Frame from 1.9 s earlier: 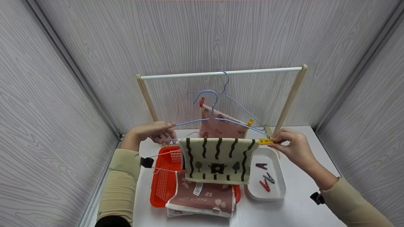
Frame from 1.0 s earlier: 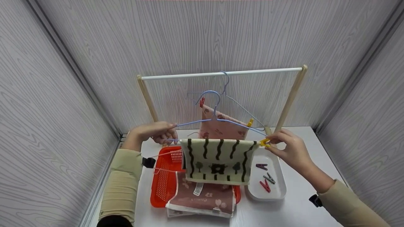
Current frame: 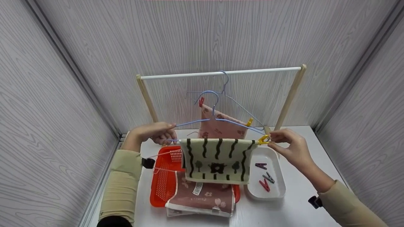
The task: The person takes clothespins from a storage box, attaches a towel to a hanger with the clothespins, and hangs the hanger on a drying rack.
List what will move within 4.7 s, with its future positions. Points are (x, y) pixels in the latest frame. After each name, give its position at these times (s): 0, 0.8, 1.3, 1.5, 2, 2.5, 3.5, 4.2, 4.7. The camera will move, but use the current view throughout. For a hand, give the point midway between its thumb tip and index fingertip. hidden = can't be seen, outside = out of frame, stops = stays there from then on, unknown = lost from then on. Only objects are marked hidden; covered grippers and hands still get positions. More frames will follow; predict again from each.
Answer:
right hand: (266, 137) (273, 140) (269, 150) (269, 156) (268, 164) (265, 171) (261, 178) (259, 178) (258, 180)

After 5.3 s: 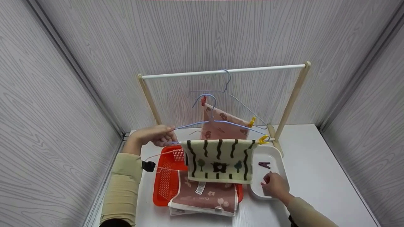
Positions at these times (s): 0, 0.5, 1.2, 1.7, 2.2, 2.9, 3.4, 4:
red clothespin: (263, 184) (264, 183) (264, 172) (260, 169) (258, 165) (245, 154) (233, 152) (216, 148)
right hand: (261, 180) (261, 179) (260, 170) (256, 165) (251, 160) (239, 149) (227, 145) (213, 140)

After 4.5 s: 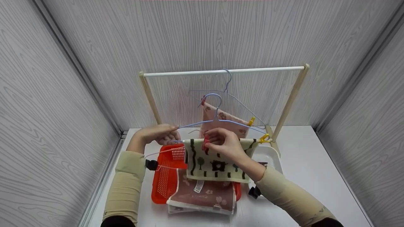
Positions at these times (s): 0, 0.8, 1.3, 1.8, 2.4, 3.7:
red clothespin: (206, 143) (193, 139) (189, 139) (190, 139) (188, 139) (185, 136)
right hand: (203, 136) (191, 134) (186, 135) (187, 136) (194, 136) (243, 117)

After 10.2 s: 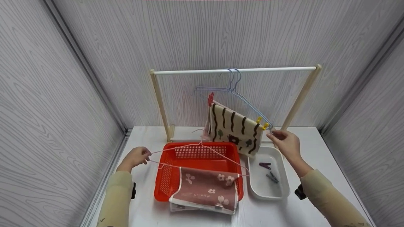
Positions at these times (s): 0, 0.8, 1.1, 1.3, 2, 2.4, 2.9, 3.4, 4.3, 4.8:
left hand: (148, 152) (155, 163) (158, 168) stops
right hand: (267, 131) (269, 147) (270, 152) (269, 156) (267, 160) (264, 159) (263, 160) (264, 164) (259, 165) (260, 163)

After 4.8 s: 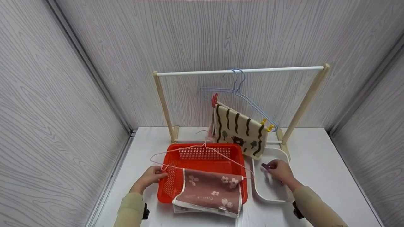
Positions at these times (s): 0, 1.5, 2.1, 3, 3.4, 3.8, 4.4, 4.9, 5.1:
purple clothespin: (267, 166) (262, 163) (259, 162) (258, 163) stops
left hand: (165, 169) (165, 170) (165, 170) (162, 171) (153, 164) (152, 154) (157, 148) (163, 152) (163, 154)
right hand: (265, 165) (262, 162) (259, 160) (257, 162) stops

